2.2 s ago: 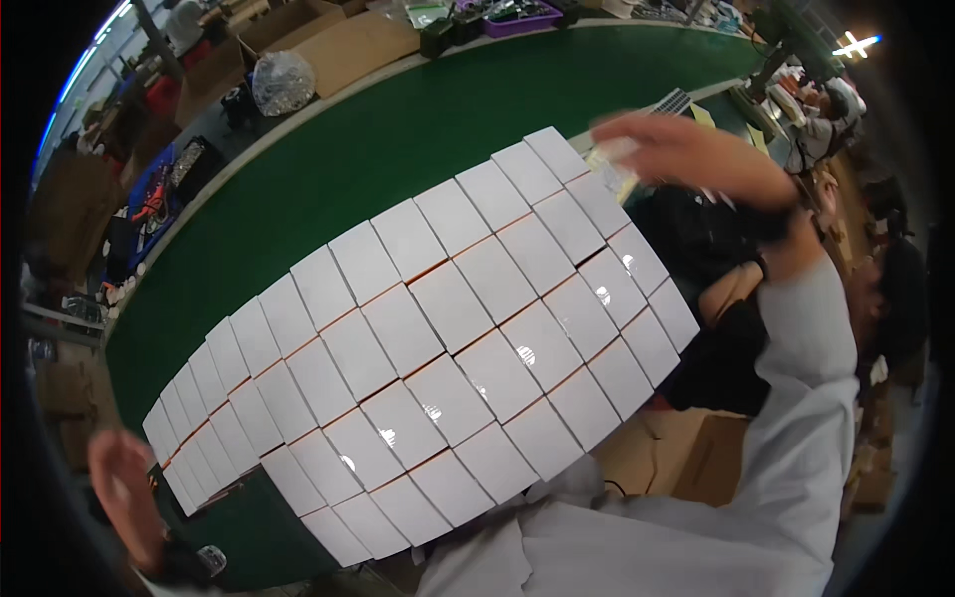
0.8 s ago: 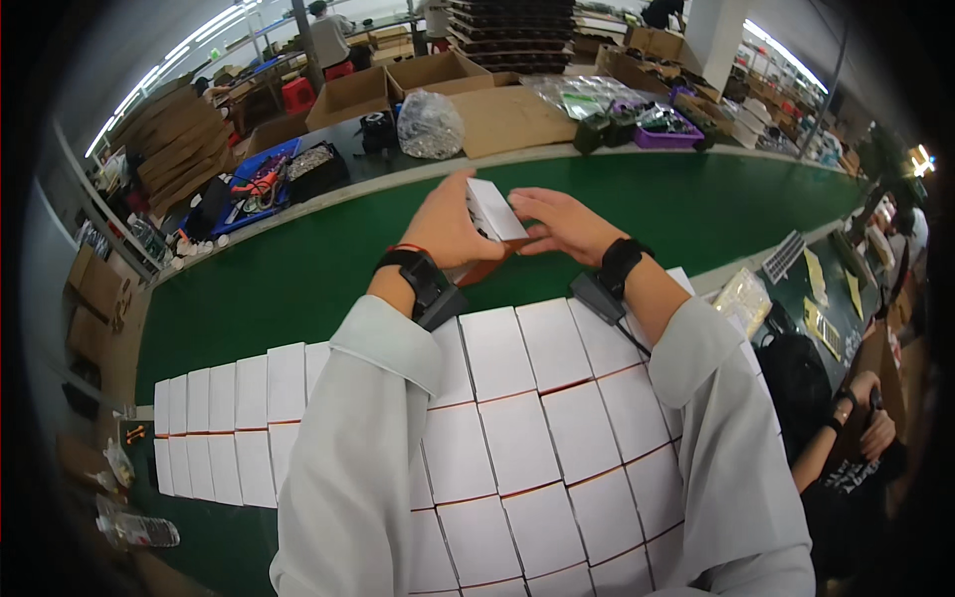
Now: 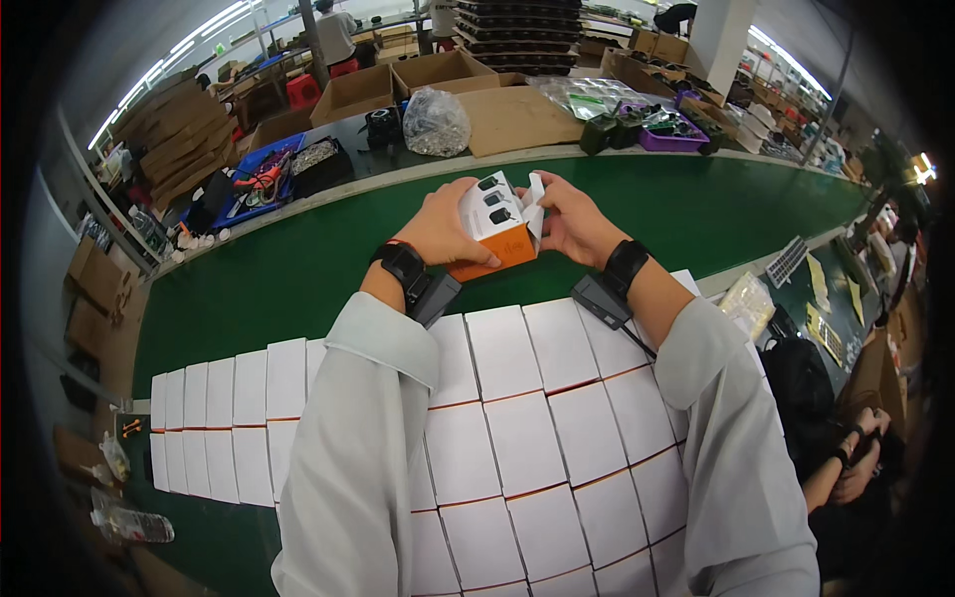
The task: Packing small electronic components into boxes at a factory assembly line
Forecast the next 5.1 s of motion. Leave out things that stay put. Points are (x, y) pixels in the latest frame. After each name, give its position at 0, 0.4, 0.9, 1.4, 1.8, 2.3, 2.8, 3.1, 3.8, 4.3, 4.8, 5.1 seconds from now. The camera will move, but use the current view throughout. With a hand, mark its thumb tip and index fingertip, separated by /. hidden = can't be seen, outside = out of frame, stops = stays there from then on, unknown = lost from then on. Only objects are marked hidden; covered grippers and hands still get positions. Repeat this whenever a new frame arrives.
white and orange product box: (497, 224) (480, 224) (465, 257) (493, 234) (471, 227) (469, 232) (541, 189) stops
white and orange product box: (682, 284) (682, 284) (682, 284) (682, 284) (682, 284) (682, 284) (687, 301) (692, 261) (519, 237) (520, 243) (496, 239) (507, 269)
white foam wrapping bag: hidden hidden (519, 237) (563, 225) (526, 168) (557, 153) stops
white paper leaflet: hidden hidden hidden hidden hidden (547, 218) (675, 267) stops
left hand: (493, 265)/(473, 183) (479, 265)/(458, 188) (443, 271)/(442, 224) (455, 251)/(464, 204) (437, 262)/(442, 194) (457, 238)/(411, 179) (527, 249)/(516, 220) (512, 267)/(484, 236) (513, 282)/(496, 190) (491, 284)/(492, 196) (477, 274)/(482, 203) (492, 305)/(488, 231)
right hand: (541, 198)/(527, 175) (516, 210)/(506, 206) (561, 236)/(570, 238) (554, 246)/(570, 233) (529, 180)/(557, 158) (548, 189)/(581, 175) (653, 263)/(681, 254) (678, 234)/(709, 208) (531, 214)/(523, 199) (525, 226)/(521, 212) (527, 208)/(526, 197) (515, 262)/(515, 267)

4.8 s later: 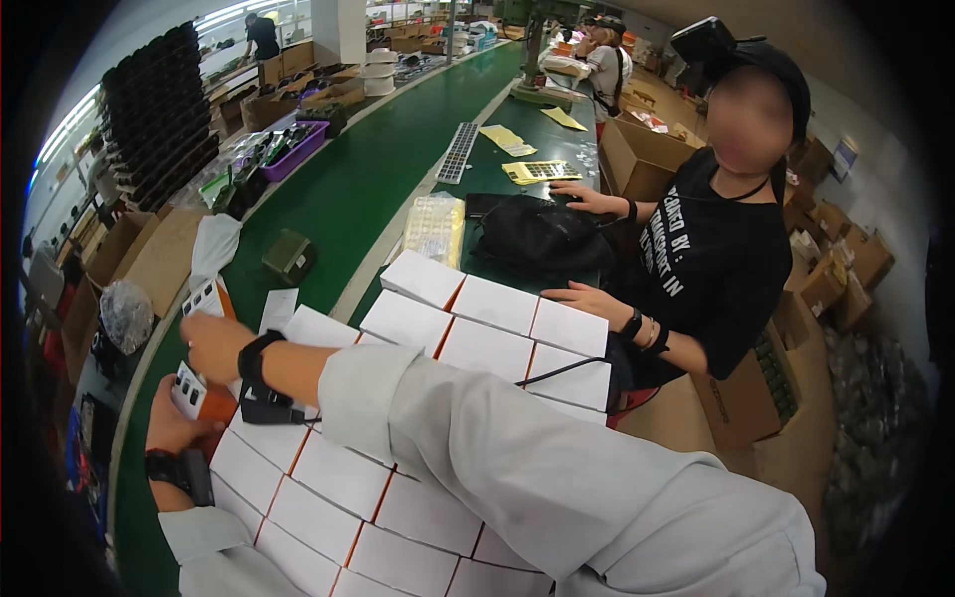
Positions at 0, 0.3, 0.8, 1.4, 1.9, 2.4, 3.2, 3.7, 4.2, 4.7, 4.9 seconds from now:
white and orange product box: (206, 303) (206, 303) (206, 303) (206, 303) (206, 303) (224, 284) (239, 253) stops
white and orange product box: (201, 394) (231, 404) (212, 413) (221, 389) (199, 371) (190, 399) (200, 408) (192, 336) stops
white and orange product box: (422, 279) (422, 279) (422, 279) (422, 279) (422, 279) (422, 279) (340, 268) (185, 379) (200, 407) (196, 398) (200, 391)
white foam wrapping bag: hidden hidden (224, 370) (258, 340) (212, 298) stops
white paper leaflet: hidden hidden hidden hidden (183, 367) (228, 333) stops
left hand: (221, 426)/(184, 369) (248, 437)/(204, 385) (222, 446)/(181, 386) (222, 435)/(185, 381) (217, 425)/(169, 359) (187, 388)/(151, 365) (216, 384)/(184, 341) (241, 407)/(186, 347) (239, 428)/(187, 371) (236, 421)/(187, 364) (240, 414)/(197, 357)
right hand: (202, 348)/(197, 339) (230, 393)/(237, 394) (252, 331)/(253, 320) (220, 316)/(221, 314) (216, 355)/(224, 312) (210, 318)/(226, 277) (321, 230)/(354, 201) (193, 335)/(205, 341) (212, 375)/(210, 343) (204, 364)/(204, 350) (214, 366)/(207, 347)

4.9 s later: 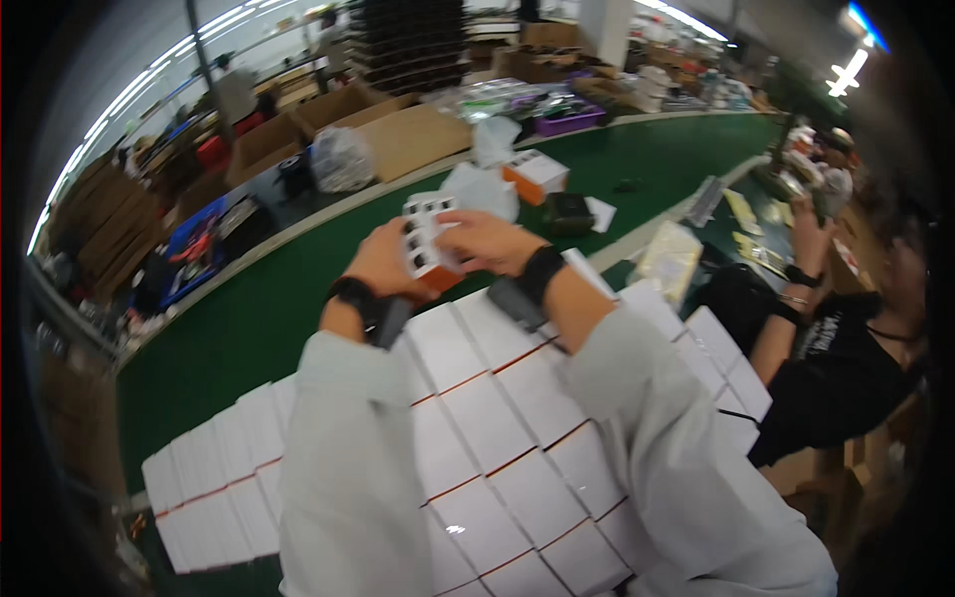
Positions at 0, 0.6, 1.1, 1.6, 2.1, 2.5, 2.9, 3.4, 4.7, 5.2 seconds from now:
white and orange product box: (431, 251) (417, 261) (416, 259) (412, 266) (410, 269) (424, 239) (417, 234) (380, 258) (409, 198) (409, 198)
white and orange product box: (586, 272) (586, 272) (586, 272) (586, 272) (586, 272) (586, 272) (586, 272) hidden (427, 251) (420, 246)
white foam wrapping bag: hidden hidden hidden (469, 241) (417, 168) (497, 173) stops
white paper leaflet: hidden hidden hidden hidden hidden (458, 221) (455, 213) (474, 239) (538, 208) (538, 208)
left hand: (429, 293)/(414, 224) (398, 303)/(383, 232) (399, 305)/(382, 235) (397, 309)/(377, 242) (396, 312)/(381, 239) (412, 284)/(410, 200) (405, 278)/(397, 197) (404, 248)/(373, 208) (430, 299)/(413, 208) (418, 291)/(397, 212)
right hand: (442, 240)/(433, 222) (425, 220)/(421, 206) (412, 260)/(416, 266) (484, 237)/(494, 214) (437, 182)/(444, 179) (443, 242)/(465, 213) (444, 233)/(470, 201) (484, 216)/(526, 210) (434, 234)/(422, 219) (442, 219)/(430, 202)

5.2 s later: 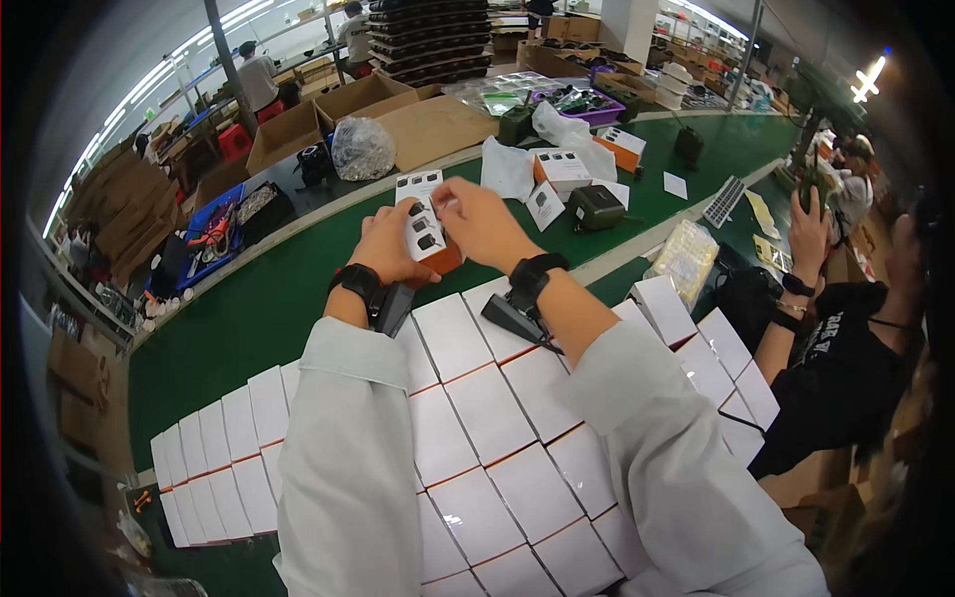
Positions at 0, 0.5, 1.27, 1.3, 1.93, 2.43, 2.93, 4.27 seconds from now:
white and orange product box: (430, 239) (426, 251) (419, 259) (419, 254) (315, 254) (330, 249) stops
white and orange product box: hidden hidden hidden hidden hidden (553, 293) (448, 221) (407, 265)
white foam wrapping bag: hidden hidden (453, 196) (447, 206) (429, 186) (414, 209) stops
left hand: (430, 283)/(411, 204) (415, 293)/(404, 216) (408, 302)/(403, 225) (407, 300)/(402, 224) (383, 229)/(354, 193) (455, 259)/(450, 229) (454, 267)/(423, 186) (395, 286)/(386, 240)
right hand: (454, 212)/(443, 195) (441, 256)/(446, 260) (474, 193)/(475, 178) (469, 188)/(468, 173) (450, 208)/(482, 177) (519, 268)/(544, 239) (446, 198)/(451, 180) (497, 240)/(507, 233)

